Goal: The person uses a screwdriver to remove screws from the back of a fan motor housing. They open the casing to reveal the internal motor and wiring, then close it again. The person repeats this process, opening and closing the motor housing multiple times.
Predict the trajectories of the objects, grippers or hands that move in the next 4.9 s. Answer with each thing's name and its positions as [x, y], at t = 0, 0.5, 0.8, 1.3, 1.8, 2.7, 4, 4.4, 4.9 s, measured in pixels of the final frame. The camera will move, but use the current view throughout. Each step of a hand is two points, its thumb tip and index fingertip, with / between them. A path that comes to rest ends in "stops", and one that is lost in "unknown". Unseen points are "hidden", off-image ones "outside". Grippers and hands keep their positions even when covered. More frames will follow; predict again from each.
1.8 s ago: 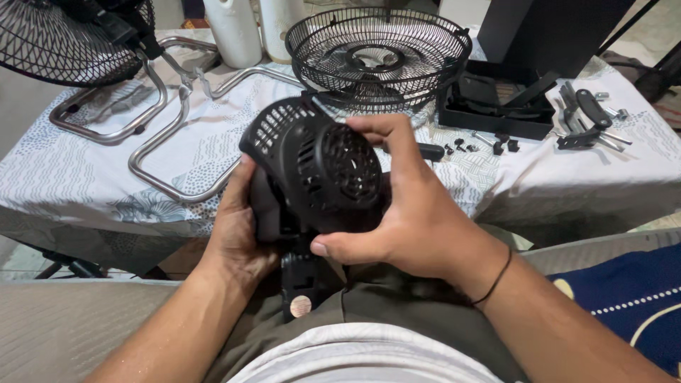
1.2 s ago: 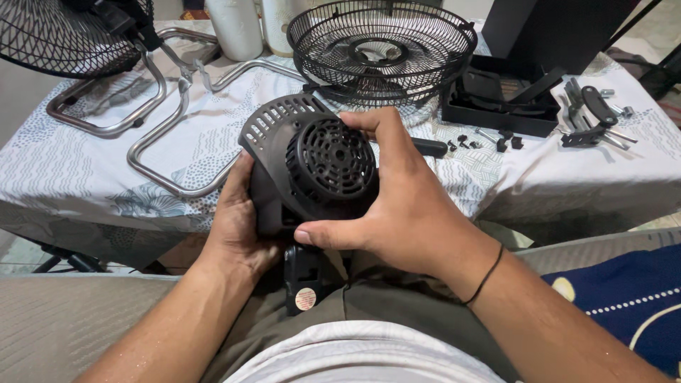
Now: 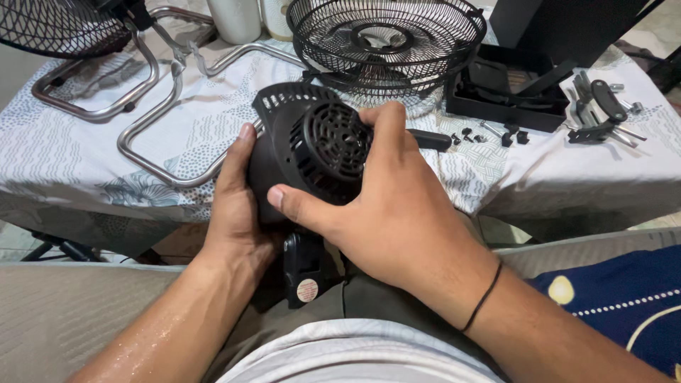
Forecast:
black fan motor housing with mounting bracket: [287, 186] [303, 142] [312, 141] [343, 231] [306, 235] [305, 263] [301, 265] [298, 264] [295, 266]
black vented motor cover: [321, 140] [359, 111] [369, 109] [354, 157] [295, 167] [286, 202] [286, 191] stops
left hand: [246, 127]/[295, 129] [288, 91]/[275, 97] [326, 96]/[276, 90] [317, 161]/[340, 196] [259, 136]/[344, 192] [250, 184]/[200, 201] [288, 210]/[328, 183] [277, 205]/[326, 186] [269, 206]/[318, 184]
right hand: [282, 196]/[376, 120] [330, 132]/[386, 111] [343, 131]/[379, 113] [347, 196]/[367, 161] [364, 157]/[342, 146] [362, 209]/[342, 186] [329, 215]/[331, 197] [327, 195]/[334, 197] [318, 205]/[334, 198]

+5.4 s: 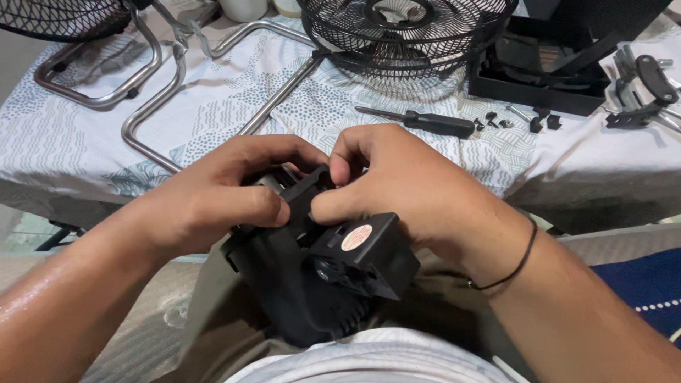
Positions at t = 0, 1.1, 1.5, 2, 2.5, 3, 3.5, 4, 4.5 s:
black vented motor cover: [282, 189] [271, 188] [269, 190] [269, 190] [265, 192] [268, 191] [274, 183] [272, 183] [269, 194]
left hand: [276, 215]/[329, 183] [260, 206]/[324, 177] [260, 211]/[321, 179] [256, 215]/[319, 181] [256, 224]/[323, 187] [244, 217]/[322, 183] [303, 213]/[311, 179] [306, 218]/[308, 186] [295, 235]/[323, 192]
right hand: [323, 214]/[346, 193] [323, 223]/[316, 190] [321, 218]/[324, 201] [312, 215]/[326, 194] [335, 212]/[323, 193] [328, 217]/[326, 195] [325, 202]/[319, 187] [322, 208]/[318, 192] [335, 218]/[327, 205]

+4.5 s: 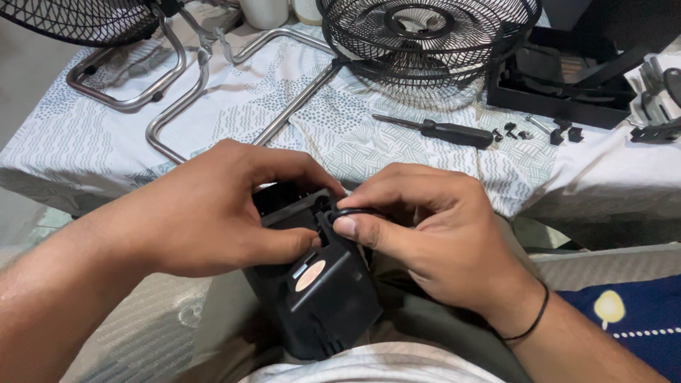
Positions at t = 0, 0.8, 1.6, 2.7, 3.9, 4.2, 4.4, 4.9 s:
black fan motor housing with mounting bracket: [309, 274] [309, 275] [302, 271] [299, 266] [303, 267] [299, 265] [296, 268] [298, 284]
black vented motor cover: [285, 200] [281, 195] [276, 186] [275, 184] [277, 180] [271, 175] [276, 179] [270, 178]
left hand: [310, 243]/[339, 200] [294, 233]/[327, 189] [294, 223]/[314, 182] [297, 229]/[325, 180] [306, 217]/[321, 147] [284, 216]/[319, 136] [258, 211]/[274, 170] [270, 219]/[288, 161]
right hand: [350, 227]/[343, 213] [347, 220]/[337, 208] [334, 230]/[327, 216] [335, 224]/[326, 212] [314, 211]/[318, 188] [312, 205]/[314, 192] [311, 216]/[313, 199] [314, 235]/[318, 206]

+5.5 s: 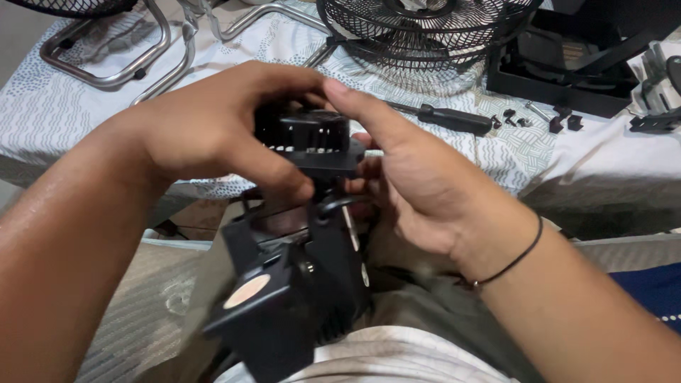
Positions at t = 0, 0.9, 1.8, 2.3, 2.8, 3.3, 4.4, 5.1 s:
black fan motor housing with mounting bracket: [298, 261] [323, 226] [316, 98] [335, 98] [340, 102] stops
black vented motor cover: [306, 140] [385, 117] [464, 64] [459, 42] [430, 33] [410, 23] [399, 35] [401, 36]
left hand: [297, 194]/[339, 117] [317, 240]/[320, 186] [317, 129]/[301, 61] [326, 144]/[311, 17] [338, 145]/[363, 25] [344, 146]/[365, 30] [344, 152]/[374, 25] [346, 154]/[384, 29]
right hand: [339, 98]/[318, 139] [431, 141]/[377, 158] [477, 130]/[431, 80] [472, 63]/[435, 39] outside/[408, 32] [369, 121]/[407, 93] [444, 106]/[445, 119] [425, 82]/[429, 85]

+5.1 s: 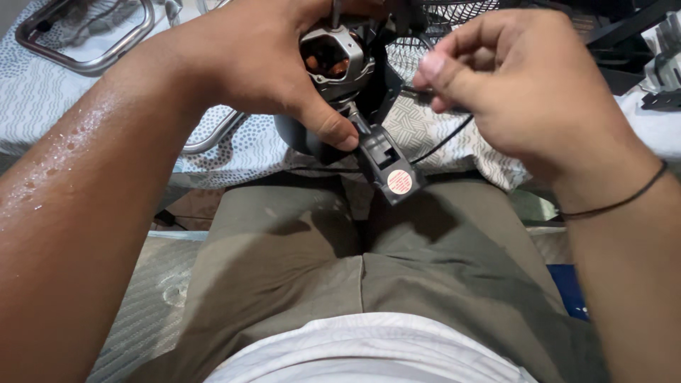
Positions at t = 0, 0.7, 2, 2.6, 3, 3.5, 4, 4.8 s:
black fan motor housing with mounting bracket: [335, 90] [332, 96] [344, 84] [334, 82] [329, 76] [321, 183] [324, 205] [322, 207]
black vented motor cover: [402, 16] [391, 23] [402, 25] [388, 17] outside [389, 100] [375, 124] [346, 137]
left hand: [344, 142]/[384, 9] [341, 144]/[380, 22] [370, 108]/[353, 13] [353, 114]/outside [357, 108]/outside [342, 209]/[288, 95] [352, 226]/[288, 130] [364, 230]/[294, 139]
right hand: [426, 66]/[430, 69] [413, 31]/[414, 40] [420, 82]/[423, 70] [458, 21]/[436, 53] outside/[371, 50] [427, 131]/[391, 142] [416, 164]/[378, 148] [341, 148]/[356, 162]

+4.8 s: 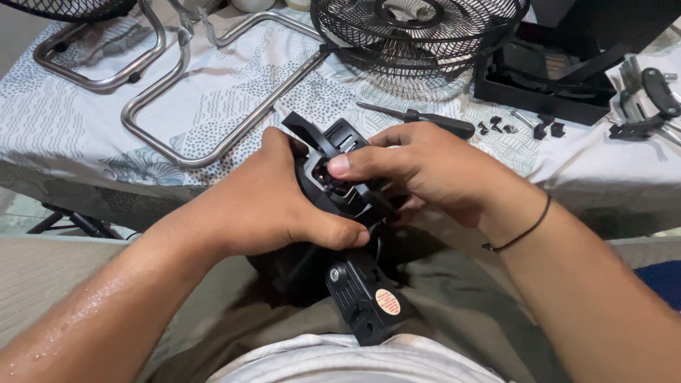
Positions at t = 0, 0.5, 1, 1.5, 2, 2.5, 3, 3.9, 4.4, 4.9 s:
black fan motor housing with mounting bracket: [319, 218] [322, 215] [322, 208] [311, 210] [287, 235] [295, 240] [296, 235] [319, 238] [302, 235] [304, 246]
black vented motor cover: [343, 154] [353, 150] [346, 126] [330, 141] [299, 158] [295, 165] [289, 160] [290, 171] [275, 165] [256, 172]
left hand: [358, 238]/[293, 154] [357, 252]/[314, 170] [354, 241]/[317, 137] [344, 232]/[294, 169] [270, 179]/[303, 174] [246, 144]/[279, 157] [235, 144]/[279, 150] [251, 174]/[301, 172] [249, 159]/[231, 133] [243, 223]/[284, 148]
right hand: [338, 164]/[351, 177] [363, 152]/[360, 176] [342, 163]/[340, 117] [318, 184]/[334, 143] [264, 199]/[326, 166] [331, 182]/[321, 159] [363, 148]/[325, 144] [365, 203]/[347, 163] [324, 219]/[322, 166] [327, 201]/[320, 218]

